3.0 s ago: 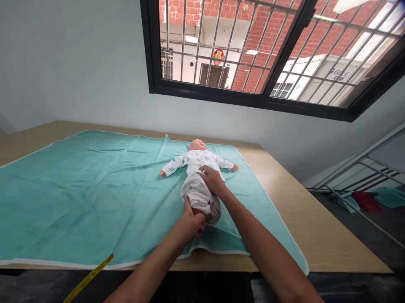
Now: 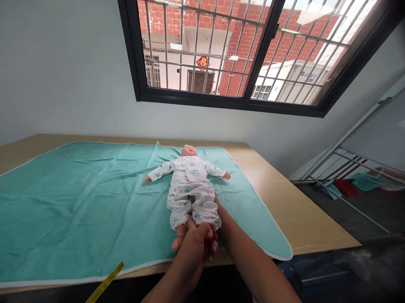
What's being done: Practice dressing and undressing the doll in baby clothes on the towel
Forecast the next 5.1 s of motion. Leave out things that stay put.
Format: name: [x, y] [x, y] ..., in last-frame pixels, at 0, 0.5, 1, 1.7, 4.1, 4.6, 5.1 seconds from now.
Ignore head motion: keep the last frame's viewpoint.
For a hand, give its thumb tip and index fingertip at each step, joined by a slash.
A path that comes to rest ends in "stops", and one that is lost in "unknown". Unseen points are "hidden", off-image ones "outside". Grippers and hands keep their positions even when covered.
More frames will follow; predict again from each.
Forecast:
white printed baby pants: [193, 205] [194, 206] [193, 211] [193, 211] [201, 200] [196, 208] [202, 221]
left hand: [212, 225]/[206, 225] [214, 238]/[208, 225] [189, 185]/[186, 177] [152, 185]/[151, 186] [180, 174]/[187, 186] [188, 178]/[187, 172] [198, 201]/[197, 190]

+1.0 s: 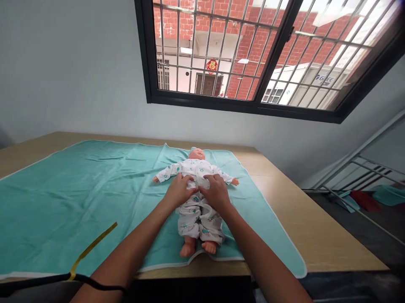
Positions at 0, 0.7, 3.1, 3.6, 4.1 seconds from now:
white printed baby pants: [200, 218] [200, 218] [209, 205] [203, 212] [209, 226]
left hand: [196, 188]/[193, 180] [159, 186]/[158, 187] [187, 176]/[194, 189] [195, 180]/[194, 174] [205, 206]/[205, 194]
right hand: [202, 185]/[204, 176] [236, 181]/[236, 184] [221, 217]/[214, 210] [194, 237]/[194, 211] [218, 188]/[216, 187]

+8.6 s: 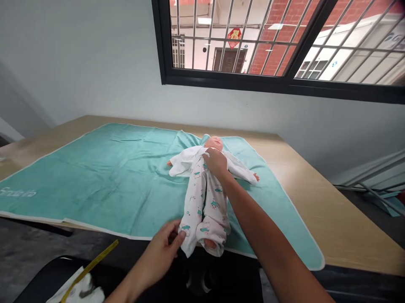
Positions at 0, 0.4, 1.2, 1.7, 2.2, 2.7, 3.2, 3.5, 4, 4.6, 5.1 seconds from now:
baby doll: [208, 175] [208, 174] [209, 173] [209, 169] [208, 169] [209, 169] [209, 168] [208, 169] [210, 171] [211, 170] [211, 167]
white printed baby pants: [206, 206] [207, 204] [206, 202] [203, 194] [203, 199] [205, 193] [204, 191] [203, 194] [207, 197] [210, 204] [206, 198]
left hand: [185, 224]/[185, 214] [200, 234]/[186, 207] [187, 218]/[179, 211] [184, 207]/[182, 205] [188, 220]/[182, 209] [203, 238]/[213, 227] [206, 236]/[218, 215] [206, 238]/[218, 220] [215, 243]/[224, 226] [192, 226]/[197, 202] [203, 153]/[202, 155]
right hand: [205, 154]/[206, 153] [206, 153]/[208, 154] [207, 153]/[209, 152] [198, 174]/[204, 179] [204, 169]/[203, 175] [225, 161]/[225, 167] [229, 151]/[229, 159] [222, 148]/[223, 154] [202, 151]/[203, 149] [205, 173]/[203, 163] [220, 154]/[218, 155]

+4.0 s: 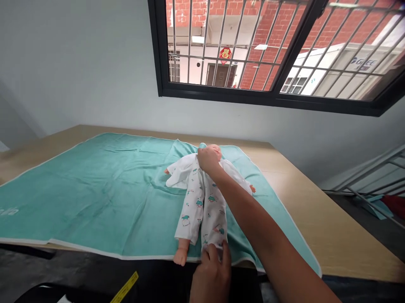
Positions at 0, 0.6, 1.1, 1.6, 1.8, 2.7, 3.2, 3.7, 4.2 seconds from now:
white printed baby pants: [204, 209] [207, 217] [203, 210] [204, 209] [204, 212] [204, 214] [205, 212] stops
left hand: [213, 260]/[222, 240] [189, 242]/[194, 215] [199, 165]/[198, 166] [204, 169]/[200, 169] [205, 167]/[204, 164] [192, 173]/[191, 173] [193, 163]/[194, 165] unknown
right hand: [198, 162]/[199, 160] [202, 185]/[199, 174] [215, 165]/[213, 165] [217, 162]/[216, 166] [205, 175]/[207, 167] [199, 170]/[202, 170] [198, 163]/[199, 166] [221, 161]/[227, 172] [223, 162]/[225, 172]

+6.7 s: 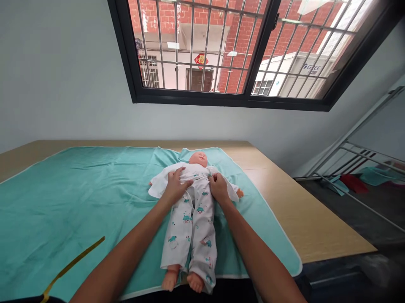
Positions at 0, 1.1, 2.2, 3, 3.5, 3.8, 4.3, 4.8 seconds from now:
white printed baby pants: [191, 224] [194, 231] [193, 235] stops
white printed baby shirt: [196, 172] [196, 172] [194, 176] [197, 178] [196, 180] [197, 181] [197, 178] [194, 178]
left hand: [192, 182]/[185, 170] [188, 210]/[178, 187] [164, 182]/[160, 179] [194, 188]/[193, 183] [190, 181]/[191, 181] [193, 170]/[192, 170] [196, 168]/[192, 172] [198, 169]/[194, 170]
right hand: [211, 176]/[212, 177] [178, 178]/[180, 176] [226, 183]/[226, 182] [199, 177]/[202, 184] [200, 183]/[200, 184] [197, 167]/[199, 175] [200, 169]/[199, 172] [198, 168]/[195, 169]

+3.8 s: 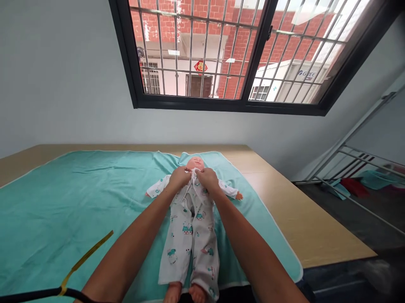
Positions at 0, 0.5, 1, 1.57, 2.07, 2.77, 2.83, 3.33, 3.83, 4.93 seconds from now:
left hand: [192, 173]/[191, 173] [194, 171]/[191, 175] [197, 172]/[192, 173] [194, 172]/[192, 173] [193, 172]/[193, 172] [191, 174]/[188, 166] [190, 174]/[188, 170] [194, 181]/[192, 187] [195, 179]/[194, 184] [193, 179]/[193, 184]

